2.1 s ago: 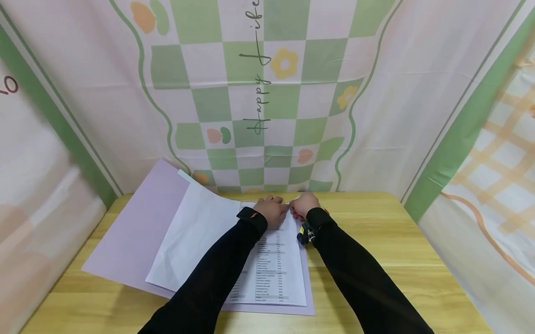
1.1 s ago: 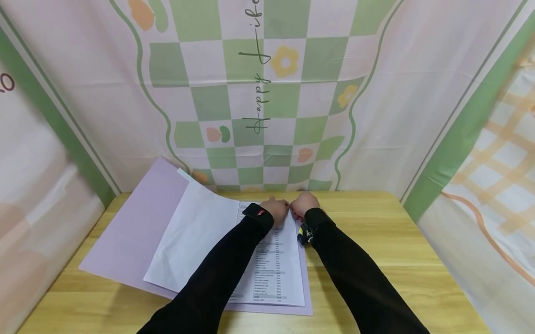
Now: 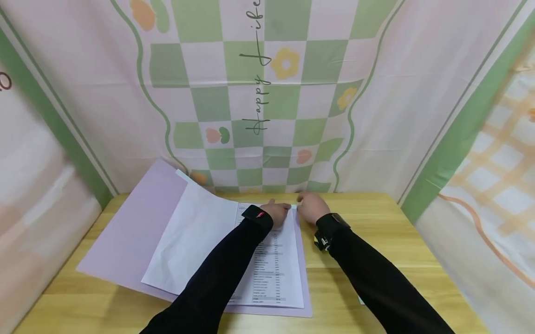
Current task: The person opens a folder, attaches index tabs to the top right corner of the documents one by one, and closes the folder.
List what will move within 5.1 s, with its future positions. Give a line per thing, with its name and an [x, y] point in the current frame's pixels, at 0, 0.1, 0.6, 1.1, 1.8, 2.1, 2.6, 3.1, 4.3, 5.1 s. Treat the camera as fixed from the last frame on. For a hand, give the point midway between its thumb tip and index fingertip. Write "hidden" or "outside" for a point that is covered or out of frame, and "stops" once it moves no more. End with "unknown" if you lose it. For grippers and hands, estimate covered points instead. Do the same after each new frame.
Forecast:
left hand: [295, 214] [294, 214] [294, 213] [297, 218] [292, 230] [282, 249] [271, 273] [280, 281] [283, 290] [283, 293]
right hand: [311, 208] [308, 209] [315, 212] [339, 215] [345, 249] [335, 263] [316, 268] [307, 276] [297, 264] [301, 249]

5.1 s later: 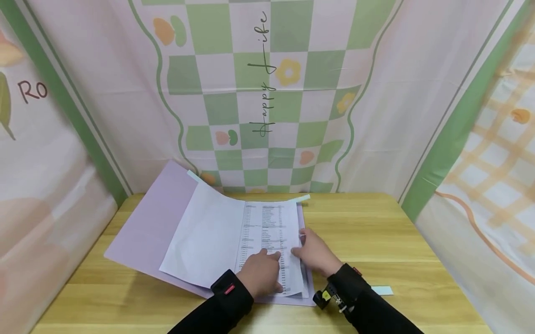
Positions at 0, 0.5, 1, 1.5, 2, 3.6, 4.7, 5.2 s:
printed white document page: [270, 243] [270, 244] [267, 243] [265, 240] [262, 238] [207, 238] stops
light blue index tab: [300, 199] [299, 196] [285, 192] [286, 190] [275, 189] [192, 178] stops
left hand: [289, 284] [298, 264] [295, 258] [295, 254] [286, 264] unknown
right hand: [305, 243] [303, 249] [302, 260] [300, 266] [300, 267] [299, 264] [249, 267] [248, 242]

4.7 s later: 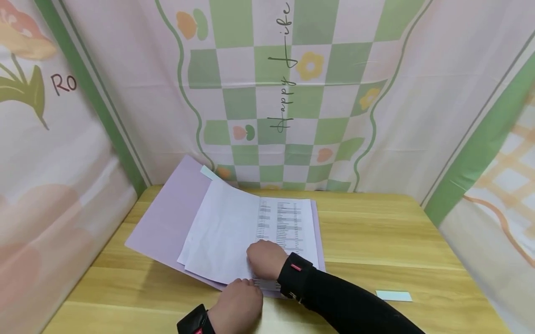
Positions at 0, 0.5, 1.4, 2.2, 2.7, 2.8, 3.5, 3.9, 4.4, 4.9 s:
left hand: [261, 305] [258, 304] [258, 308] [260, 311] [264, 313] [264, 313] [264, 316] [265, 319] [264, 319] [264, 314]
right hand: [263, 265] [262, 239] [265, 205] [265, 214] [261, 253] [261, 260] [262, 285] [305, 289] [387, 292] [412, 302]

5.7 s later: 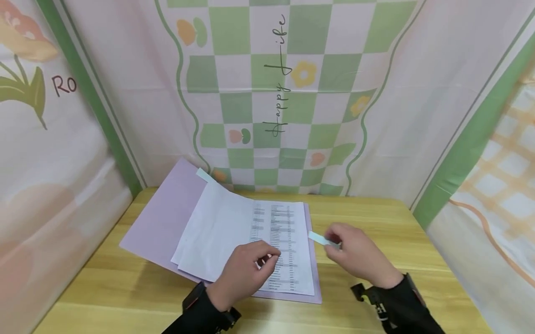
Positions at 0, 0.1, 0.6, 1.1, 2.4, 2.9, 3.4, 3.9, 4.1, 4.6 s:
light blue index tab pad: [323, 240] [311, 242] [296, 250] [294, 250] [291, 252] [289, 252] [289, 252] [286, 251] [269, 236] [271, 248]
light blue index tab: hidden hidden hidden hidden hidden hidden hidden hidden [299, 247] [337, 238]
left hand: [287, 259] [290, 253] [298, 252] [296, 253] [298, 256] [296, 259] [295, 259] [291, 254] [276, 239] [270, 249]
right hand: [338, 248] [326, 248] [307, 258] [303, 258] [306, 260] [307, 261] [308, 263] [309, 262] [321, 256] [359, 247]

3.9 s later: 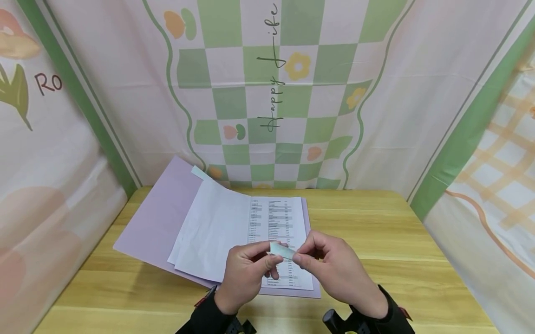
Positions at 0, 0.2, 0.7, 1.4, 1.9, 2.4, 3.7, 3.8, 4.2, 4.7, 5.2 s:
light blue index tab pad: [283, 250] [264, 236] [263, 247] [344, 294] [372, 294] [392, 292] [408, 280] stops
light blue index tab: hidden [297, 244] [334, 233] [409, 233] [404, 235] [409, 239] [365, 219] [351, 219] [310, 225] [301, 231] [303, 223]
left hand: [289, 252] [273, 237] [267, 247] [345, 309] [372, 328] [392, 327] [355, 255] [336, 243] [294, 227] [295, 231] [291, 226]
right hand: [307, 259] [319, 253] [358, 242] [430, 243] [427, 248] [433, 250] [383, 225] [368, 224] [326, 229] [315, 233] [306, 228]

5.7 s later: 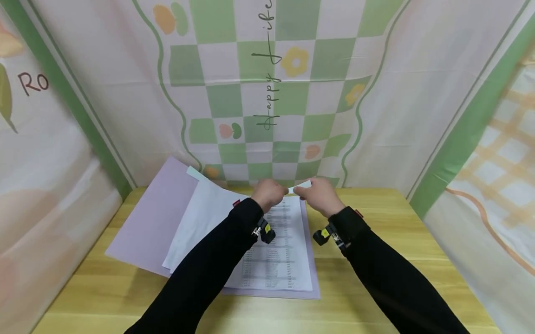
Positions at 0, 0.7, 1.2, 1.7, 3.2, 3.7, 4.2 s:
light blue index tab: [299, 187] [297, 190] [300, 193] [301, 193] [299, 197] [304, 198] [304, 199]
right hand: [309, 195] [307, 196] [309, 198] [310, 194] [311, 203] [322, 207] unknown

